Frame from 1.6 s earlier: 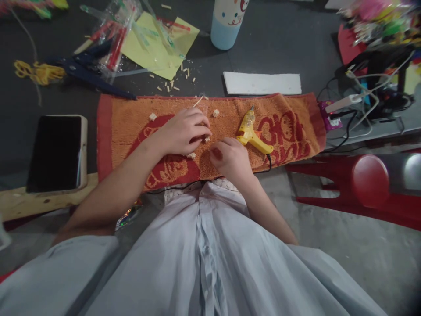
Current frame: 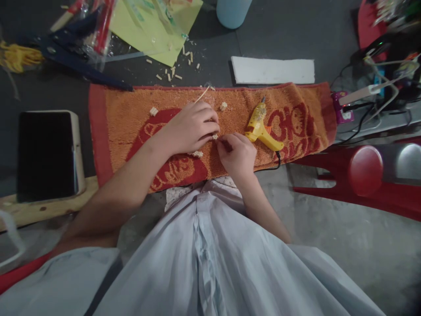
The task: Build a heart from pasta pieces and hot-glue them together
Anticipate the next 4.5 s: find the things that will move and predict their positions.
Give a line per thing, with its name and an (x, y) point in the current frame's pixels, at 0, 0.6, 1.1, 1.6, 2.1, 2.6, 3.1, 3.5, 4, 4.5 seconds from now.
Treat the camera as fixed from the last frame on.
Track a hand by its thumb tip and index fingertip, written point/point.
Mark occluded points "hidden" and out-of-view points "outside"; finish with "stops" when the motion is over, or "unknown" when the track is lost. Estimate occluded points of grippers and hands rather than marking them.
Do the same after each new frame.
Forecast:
left hand: (214, 135)/(216, 135) (215, 136)/(220, 136) (215, 136)/(218, 135) (216, 137)/(219, 135) (217, 137)/(219, 136) (214, 135)/(220, 135) (182, 109)/(194, 108) (172, 107)/(187, 107) (170, 106)/(184, 108) (162, 105)/(177, 106)
right hand: (221, 141)/(216, 143) (221, 139)/(218, 140) (219, 137)/(215, 140) (219, 138)/(215, 139) (219, 137)/(216, 139) (219, 140)/(216, 138) (228, 138)/(222, 127) (227, 134)/(223, 140) (227, 149)/(226, 156) (234, 116)/(233, 110)

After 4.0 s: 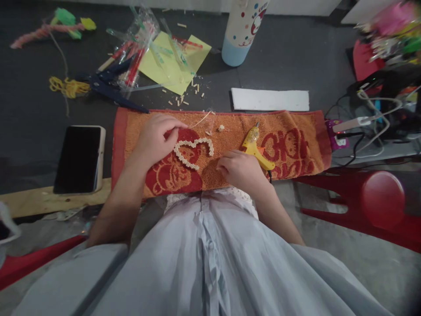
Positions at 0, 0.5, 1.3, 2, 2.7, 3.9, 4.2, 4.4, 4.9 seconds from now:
small pasta cluster: hidden hidden (167, 130) (215, 143) (221, 148) (221, 149) (223, 153) (215, 163) (211, 162)
left hand: (176, 128)/(187, 130) (170, 127)/(182, 128) (169, 129)/(172, 129) (214, 144)/(216, 141) (218, 147)/(219, 146) (217, 151)/(221, 148) (211, 143)/(216, 140) (207, 135)/(211, 134) (206, 137)/(209, 137)
right hand: (222, 165)/(222, 171) (230, 137)/(230, 132) (225, 130)/(220, 129) (217, 146)/(214, 145) (220, 152)/(219, 148) (219, 154)/(220, 151) (223, 157)/(223, 157) (216, 167)/(215, 164) (210, 164)/(212, 164)

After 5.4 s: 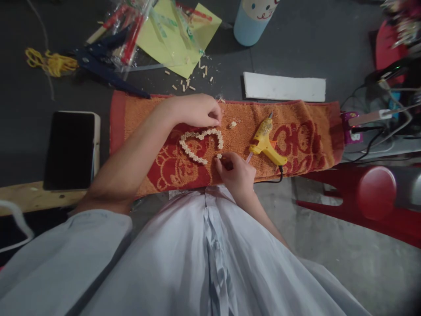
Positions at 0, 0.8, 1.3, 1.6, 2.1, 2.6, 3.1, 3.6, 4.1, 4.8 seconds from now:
left hand: (216, 126)/(216, 128) (217, 125)/(218, 128) (215, 128)/(218, 129) (215, 129)/(220, 128) (221, 131)/(223, 131) (225, 125)/(225, 127) (214, 124)/(216, 127) (194, 132)/(198, 126) (190, 150)/(193, 130) (194, 156)/(194, 130)

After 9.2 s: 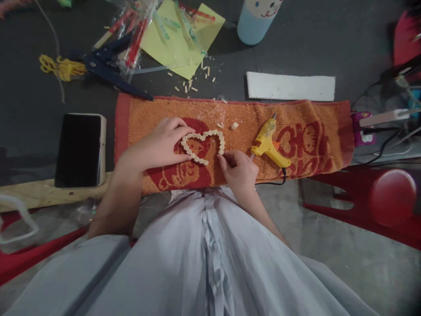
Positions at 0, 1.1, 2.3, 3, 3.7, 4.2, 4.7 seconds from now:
left hand: (192, 157)/(196, 134) (192, 156)/(196, 135) (188, 164)/(191, 157) (217, 158)/(217, 151) stops
right hand: (220, 154)/(223, 157) (218, 154)/(221, 156) (219, 157)/(221, 155) (225, 156)/(222, 158) (227, 155)/(223, 155) (229, 155)/(224, 149) (230, 157)/(221, 154)

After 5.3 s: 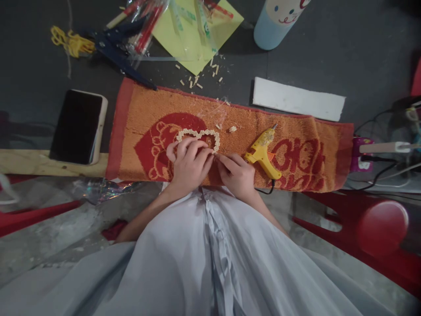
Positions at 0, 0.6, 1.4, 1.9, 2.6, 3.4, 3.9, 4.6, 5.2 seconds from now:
left hand: (211, 155)/(212, 153) (183, 161)/(192, 160) (205, 173)/(206, 173) (207, 162)/(207, 158) (210, 155)/(209, 154) stops
right hand: (220, 160)/(213, 156) (219, 162)/(212, 154) (219, 162)/(211, 155) (220, 162)/(212, 155) (219, 163)/(211, 158) (220, 164)/(211, 158) (221, 164)/(212, 158) (220, 164)/(211, 159) (239, 162)/(230, 158)

